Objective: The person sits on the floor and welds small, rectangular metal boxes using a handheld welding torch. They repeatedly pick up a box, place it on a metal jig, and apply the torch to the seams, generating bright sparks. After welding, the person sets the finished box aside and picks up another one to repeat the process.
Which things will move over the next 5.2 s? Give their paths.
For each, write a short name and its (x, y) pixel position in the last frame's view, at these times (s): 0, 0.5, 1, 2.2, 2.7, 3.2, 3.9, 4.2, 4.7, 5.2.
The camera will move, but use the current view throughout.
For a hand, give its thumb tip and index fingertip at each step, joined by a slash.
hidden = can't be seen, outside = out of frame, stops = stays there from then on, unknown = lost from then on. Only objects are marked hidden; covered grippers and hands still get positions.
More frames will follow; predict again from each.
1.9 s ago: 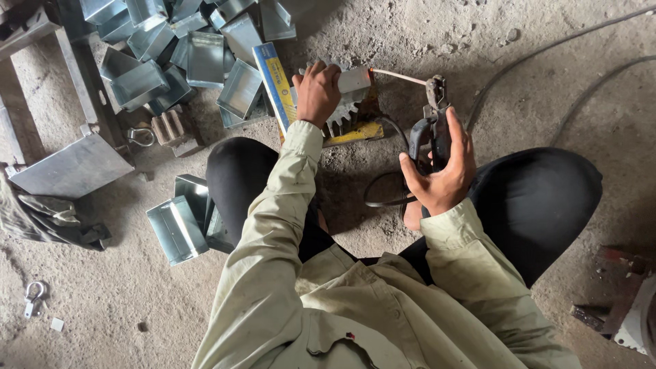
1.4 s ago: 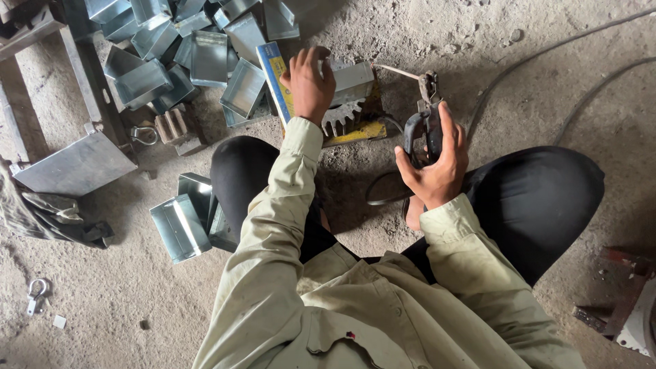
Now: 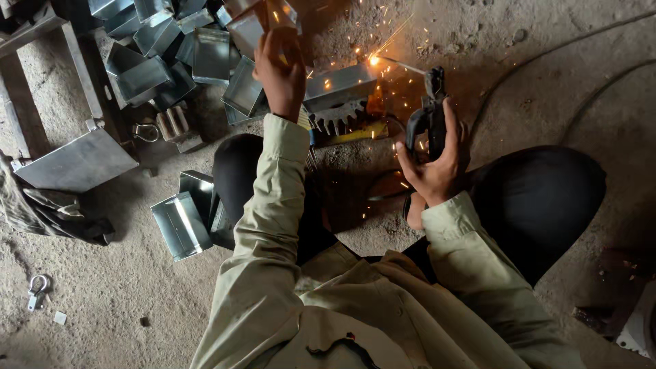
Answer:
welding torch (electrode holder with rod): (434, 117) (426, 119) (425, 119) (426, 124) (416, 123) (423, 120) (419, 122) (419, 121) (428, 112) (426, 114)
small rectangular metal box: (339, 85) (339, 85) (339, 85) (322, 70) (323, 72) (324, 72) (327, 73) (326, 74) (317, 71) (318, 65)
left hand: (292, 44)/(294, 36) (289, 44)/(291, 39) (287, 38)/(284, 43) (314, 66)/(318, 71) (318, 71)/(322, 81) (320, 72)/(320, 89) (324, 73)/(324, 87) (321, 73)/(324, 84) (313, 71)/(320, 73) (315, 66)/(323, 70)
right hand: (400, 143)/(449, 101) (395, 146)/(440, 102) (396, 146)/(438, 103) (394, 151)/(441, 108) (389, 151)/(431, 106) (392, 149)/(436, 105) (394, 153)/(432, 107) (392, 151)/(432, 106) (394, 139)/(446, 98) (391, 142)/(443, 99)

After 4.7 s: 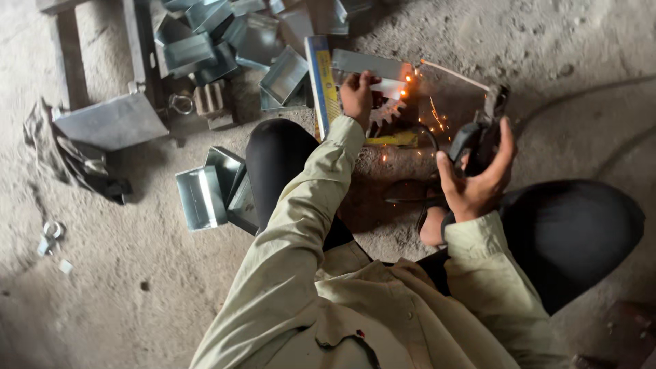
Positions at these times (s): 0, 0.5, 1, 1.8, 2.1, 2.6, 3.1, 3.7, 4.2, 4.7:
welding torch (electrode holder with rod): (483, 133) (480, 135) (473, 135) (481, 134) (486, 136) (489, 148) (473, 139) (472, 146) stops
small rectangular metal box: (371, 72) (375, 66) (377, 68) (378, 70) (375, 72) outside hidden hidden hidden hidden
small rectangular metal box: (201, 198) (201, 198) (201, 198) (201, 198) (201, 198) (201, 198) (200, 188) (198, 185) (197, 66) (391, 87)
left hand: (365, 71)/(371, 75) (369, 66)/(375, 72) (371, 66)/(372, 73) (374, 68)/(376, 70) (369, 70)/(375, 72) outside (253, 173)/(218, 165) (216, 179)/(199, 179) (219, 93)/(177, 68) (376, 89)/(393, 66)
right hand: (441, 152)/(506, 124) (438, 155)/(502, 124) (434, 157)/(493, 122) (440, 155)/(504, 123) (440, 155)/(509, 123) (445, 166)/(511, 134) (435, 159)/(498, 123) (433, 165)/(497, 129) stops

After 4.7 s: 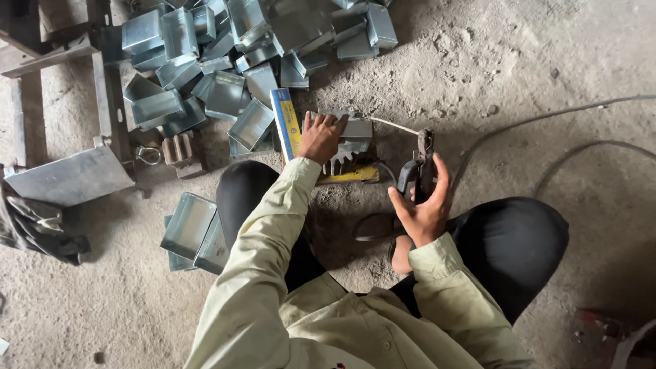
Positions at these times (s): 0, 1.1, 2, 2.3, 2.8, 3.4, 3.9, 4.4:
welding torch (electrode holder with rod): (421, 171) (420, 162) (428, 160) (423, 164) (417, 170) (421, 168) (430, 163) (433, 162)
small rectangular metal box: (348, 131) (339, 133) (336, 94) (338, 119) (338, 121) (334, 123) (338, 119) (333, 126)
left hand: (336, 134)/(348, 114) (295, 92)/(287, 85) (342, 114)/(325, 105) (336, 117)/(334, 117) (330, 118)/(318, 124) (305, 110)/(300, 120) (316, 113)/(313, 121) (340, 141)/(340, 131)
right hand: (392, 190)/(437, 157) (396, 185)/(432, 149) (398, 182)/(445, 148) (395, 185)/(438, 150) (397, 195)/(430, 155) (400, 193)/(432, 155) (402, 186)/(445, 152) (407, 187)/(450, 150)

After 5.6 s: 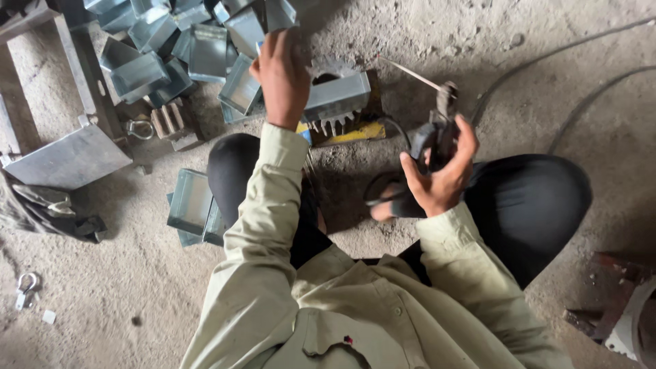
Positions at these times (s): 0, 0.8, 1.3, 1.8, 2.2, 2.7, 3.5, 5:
welding torch (electrode holder with rod): (440, 131) (441, 120) (433, 125) (430, 125) (478, 122) (462, 129) (420, 131) (424, 132)
left hand: (295, 45)/(298, 30) (252, 37)/(251, 25) (240, 35)/(239, 26) (242, 36)/(242, 28) (246, 31)/(228, 17) (242, 42)/(227, 29) (248, 37)/(237, 25) (244, 47)/(241, 31)
right hand: (405, 154)/(462, 118) (407, 138)/(459, 106) (402, 145)/(447, 107) (403, 144)/(448, 107) (442, 147)/(504, 119) (431, 152)/(486, 123) (393, 149)/(434, 115) (397, 152)/(438, 118)

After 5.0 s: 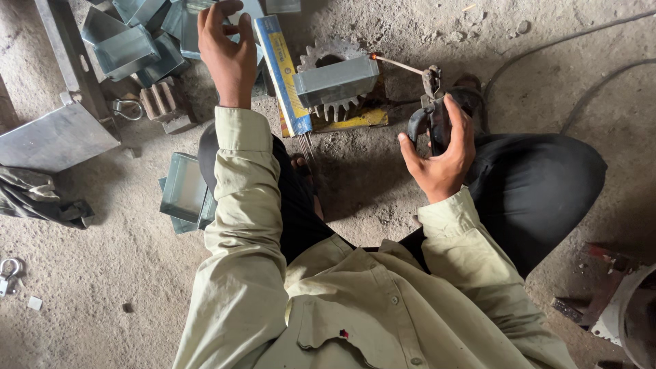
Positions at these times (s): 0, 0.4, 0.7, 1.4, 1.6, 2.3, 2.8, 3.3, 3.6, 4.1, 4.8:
welding torch (electrode holder with rod): (434, 113) (439, 111) (443, 110) (444, 109) (449, 109) (441, 118) (427, 117) (426, 117) (431, 116) (426, 114) (439, 108)
small rectangular metal box: (336, 81) (336, 81) (336, 81) (336, 81) (346, 78) (312, 54) (327, 56) stops
left hand: (237, 21)/(233, 3) (247, 16)/outside (236, 10)/outside (283, 28)/(274, 8) (342, 94)/(327, 50) (312, 54)/(308, 51) (328, 55)/(327, 57) (313, 54)/(302, 60) (296, 49)/(291, 59) (300, 49)/(292, 56) (300, 56)/(296, 58)
right hand: (404, 135)/(449, 98) (405, 136)/(451, 97) (409, 132)/(461, 98) (410, 131)/(463, 98) (413, 130)/(469, 97) (406, 138)/(460, 103) (397, 138)/(442, 101) (399, 138)/(441, 101) (401, 136)/(446, 101) (400, 136)/(442, 99) (405, 130)/(455, 94)

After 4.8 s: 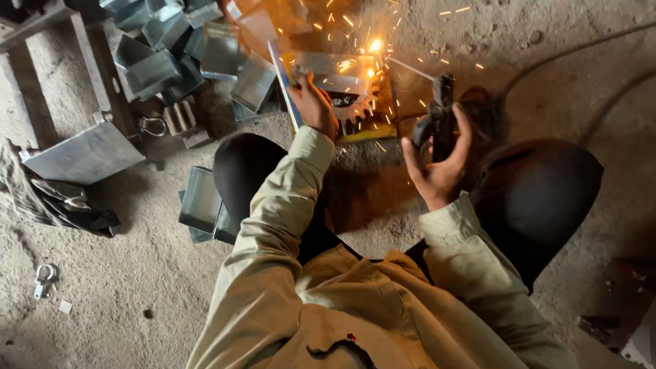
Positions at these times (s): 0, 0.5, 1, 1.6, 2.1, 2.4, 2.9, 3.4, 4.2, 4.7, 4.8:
welding torch (electrode holder with rod): (440, 120) (445, 125) (455, 130) (450, 140) (447, 141) (450, 140) (438, 129) (427, 124) stops
small rectangular metal box: (226, 223) (226, 223) (230, 227) (235, 230) (216, 231) (101, 179) (338, 89) (347, 81) (333, 82) stops
left hand: (308, 73)/(305, 74) (315, 69)/(323, 80) (148, 33)/(136, 21) (240, 217)/(214, 212) (234, 225)/(231, 221) (161, 163)/(108, 167) (333, 92)/(335, 64) (340, 94)/(334, 53) (280, 26)/(260, 6) (281, 31)/(265, 13) (282, 32)/(265, 14)
right hand: (406, 142)/(455, 106) (408, 144)/(463, 111) (421, 146)/(476, 115) (422, 153)/(471, 126) (424, 149)/(464, 122) (430, 144)/(469, 123) (404, 147)/(458, 114) (397, 141)/(440, 106) (401, 142)/(445, 107) (400, 143)/(440, 106) (400, 143)/(440, 106)

